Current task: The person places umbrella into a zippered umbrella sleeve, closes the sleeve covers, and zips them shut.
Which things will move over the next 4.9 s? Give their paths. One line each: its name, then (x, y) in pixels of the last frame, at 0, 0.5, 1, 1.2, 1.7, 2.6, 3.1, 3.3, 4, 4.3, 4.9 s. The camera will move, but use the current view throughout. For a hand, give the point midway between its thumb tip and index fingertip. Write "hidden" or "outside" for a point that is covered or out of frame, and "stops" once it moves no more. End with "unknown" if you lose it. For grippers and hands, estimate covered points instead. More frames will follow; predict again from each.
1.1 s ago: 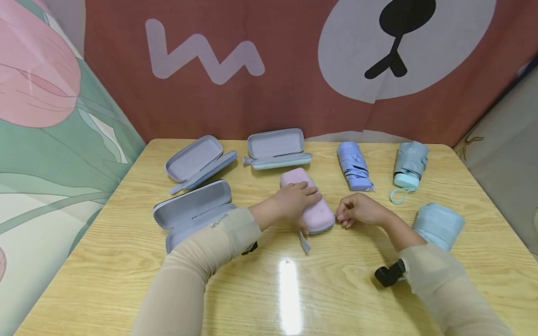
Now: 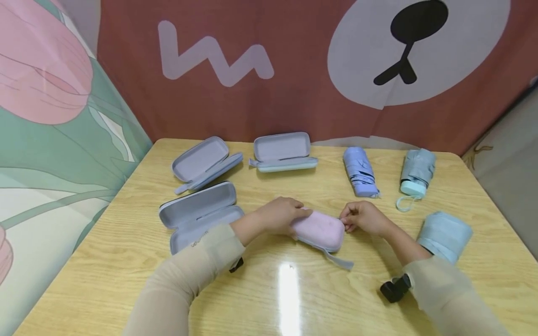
pink zippered umbrella case: (311, 228) (309, 228) (305, 231) (302, 232) (300, 233) (297, 240) stops
left hand: (308, 225) (308, 227) (307, 229) (306, 231) (303, 233) (302, 242) (301, 245) (301, 245) (285, 236) (274, 228) (257, 218)
right hand: (345, 222) (348, 224) (345, 225) (344, 226) (345, 236) (341, 263) (337, 268) (337, 268) (343, 244) (347, 233) (360, 212)

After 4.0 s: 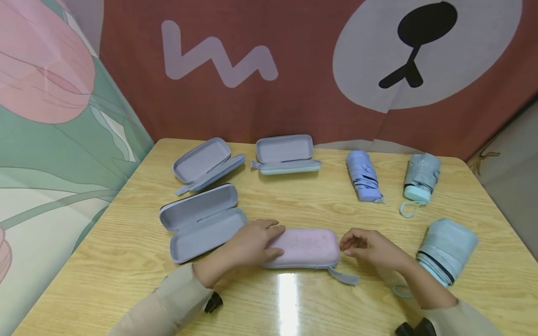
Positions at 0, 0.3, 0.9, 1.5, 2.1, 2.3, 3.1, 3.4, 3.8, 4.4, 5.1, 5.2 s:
black zippered umbrella case with gray lining: (203, 221) (203, 221) (203, 221) (203, 221) (203, 221) (203, 221) (203, 221) (205, 222) (205, 222) (208, 220) (214, 216) (217, 216)
left hand: (287, 240) (276, 232) (259, 221) (243, 212) (223, 203) (220, 202) (209, 198) (203, 195) (199, 194) (200, 193) (208, 190) (210, 189)
right hand: (346, 249) (350, 238) (363, 216) (371, 203) (376, 194) (376, 192) (373, 183) (372, 183) (370, 185) (373, 184) (381, 186) (382, 186)

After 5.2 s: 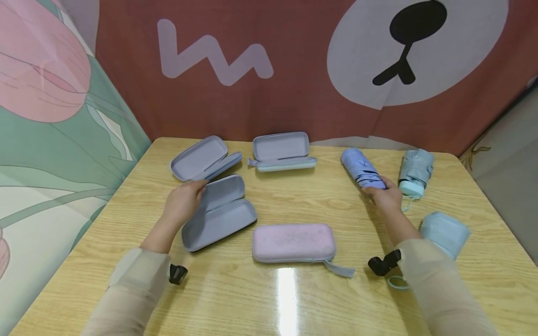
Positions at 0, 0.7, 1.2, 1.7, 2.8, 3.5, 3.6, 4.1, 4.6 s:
black zippered umbrella case with gray lining: (214, 212) (219, 209) (223, 207) (227, 205) (242, 199) (251, 198) (252, 198) (254, 198) (257, 197)
periwinkle blue folded umbrella: (363, 171) (360, 174) (344, 176) (326, 182) (296, 198) (284, 201) (282, 201) (275, 204) (268, 204)
left hand: (208, 186) (214, 182) (217, 181) (222, 178) (239, 173) (249, 172) (250, 173) (252, 172) (254, 171)
right hand: (377, 182) (377, 183) (362, 185) (345, 190) (320, 200) (308, 201) (306, 201) (299, 201) (292, 200)

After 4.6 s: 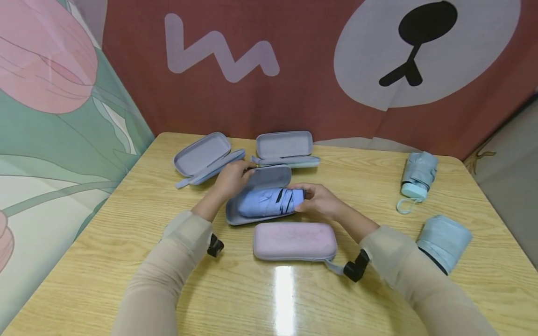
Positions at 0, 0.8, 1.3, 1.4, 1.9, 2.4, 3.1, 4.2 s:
periwinkle blue folded umbrella: (271, 203) (263, 204) (261, 205) (261, 205) (261, 207) (261, 207) (262, 202) (263, 203)
left hand: (258, 169) (262, 169) (263, 169) (262, 168) (262, 168) (259, 169) (260, 171) (251, 183)
right hand: (294, 199) (286, 198) (285, 199) (284, 199) (281, 204) (280, 203) (282, 200) (292, 179)

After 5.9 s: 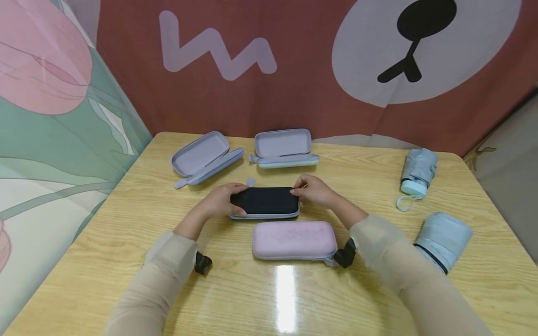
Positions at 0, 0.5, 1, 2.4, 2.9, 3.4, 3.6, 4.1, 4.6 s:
left hand: (250, 199) (252, 198) (257, 196) (259, 200) (259, 198) (264, 199) (268, 200) stops
right hand: (294, 190) (279, 186) (276, 186) (285, 189) (307, 193) stops

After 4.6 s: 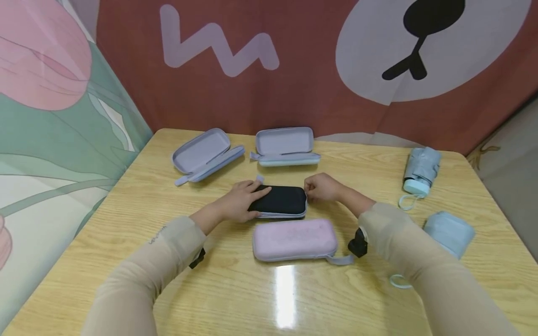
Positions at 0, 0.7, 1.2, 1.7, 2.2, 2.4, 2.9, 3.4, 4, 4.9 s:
left hand: (269, 202) (270, 202) (270, 197) (270, 195) (267, 200) (266, 203) (268, 213) stops
right hand: (311, 195) (305, 187) (311, 193) (311, 199) (311, 194) (309, 190) (307, 185) (309, 189) (294, 202) (293, 189)

